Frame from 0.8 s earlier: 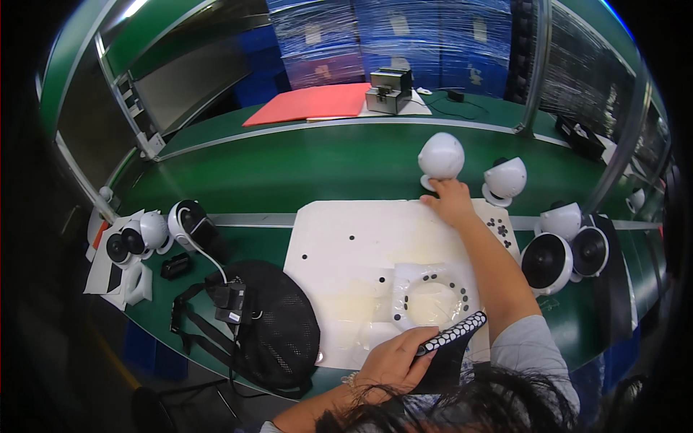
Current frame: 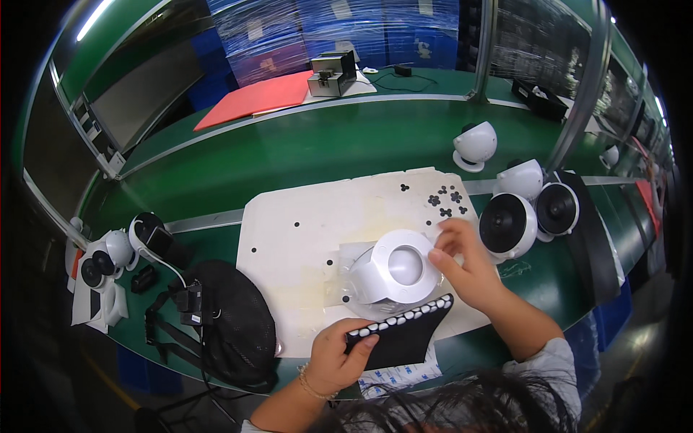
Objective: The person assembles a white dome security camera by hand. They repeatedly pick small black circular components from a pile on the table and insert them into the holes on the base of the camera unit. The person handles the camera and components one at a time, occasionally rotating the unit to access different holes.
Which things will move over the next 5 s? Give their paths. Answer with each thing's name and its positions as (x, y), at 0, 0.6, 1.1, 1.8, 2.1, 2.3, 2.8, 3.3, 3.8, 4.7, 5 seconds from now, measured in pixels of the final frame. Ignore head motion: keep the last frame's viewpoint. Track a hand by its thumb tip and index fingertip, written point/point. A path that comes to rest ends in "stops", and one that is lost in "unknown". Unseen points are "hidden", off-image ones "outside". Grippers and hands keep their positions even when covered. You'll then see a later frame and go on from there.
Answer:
white dome camera with ring base: (394, 268) (393, 268) (393, 268) (393, 268) (396, 275) (396, 276) (394, 276) (383, 281) (384, 280) (396, 275) (395, 275)
small black round pad: hidden hidden hidden hidden (410, 207) (411, 212) (406, 234) (385, 266) (385, 264) (379, 264) (378, 264)
left hand: (374, 338)/(367, 321) (366, 337)/(357, 324) (359, 334)/(351, 331) (372, 338)/(364, 328) (378, 345)/(382, 330) (379, 350)/(382, 332) (376, 351)/(382, 332) (378, 348)/(383, 329) (378, 344)/(383, 327) (376, 339)/(374, 327) (377, 339)/(376, 328)
right hand: (429, 259)/(433, 238) (422, 322)/(415, 287) (433, 308)/(432, 300) (439, 276)/(435, 250) (419, 238)/(413, 212) (421, 244)/(414, 215) (423, 260)/(414, 239) (393, 265)/(394, 262) (410, 282)/(403, 261) (433, 293)/(432, 292) (434, 283)/(434, 281)

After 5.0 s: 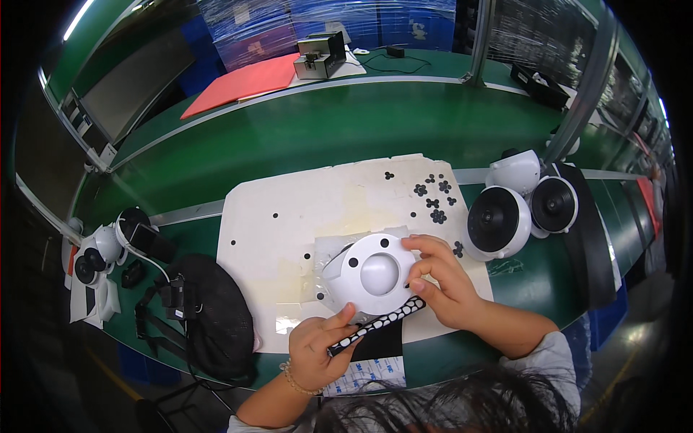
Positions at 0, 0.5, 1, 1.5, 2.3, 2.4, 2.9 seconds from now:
white dome camera with ring base: (370, 275) (369, 276) (369, 274) (380, 259) (375, 242) (332, 262) hidden
black sheet of adhesive pads: (379, 333) (378, 335) (379, 333) (304, 326) (229, 322) (203, 340) hidden
left hand: (353, 338)/(349, 329) (352, 339)/(348, 330) (356, 338)/(352, 327) (295, 311)/(296, 299) (235, 311)/(202, 300) (207, 371)/(187, 352) (172, 399)/(169, 394)
right hand: (413, 285)/(413, 282) (412, 290)/(410, 284) (413, 281)/(403, 270) (427, 298)/(422, 285) (459, 225)/(458, 212) (411, 227)/(404, 202) (154, 358)/(147, 342)

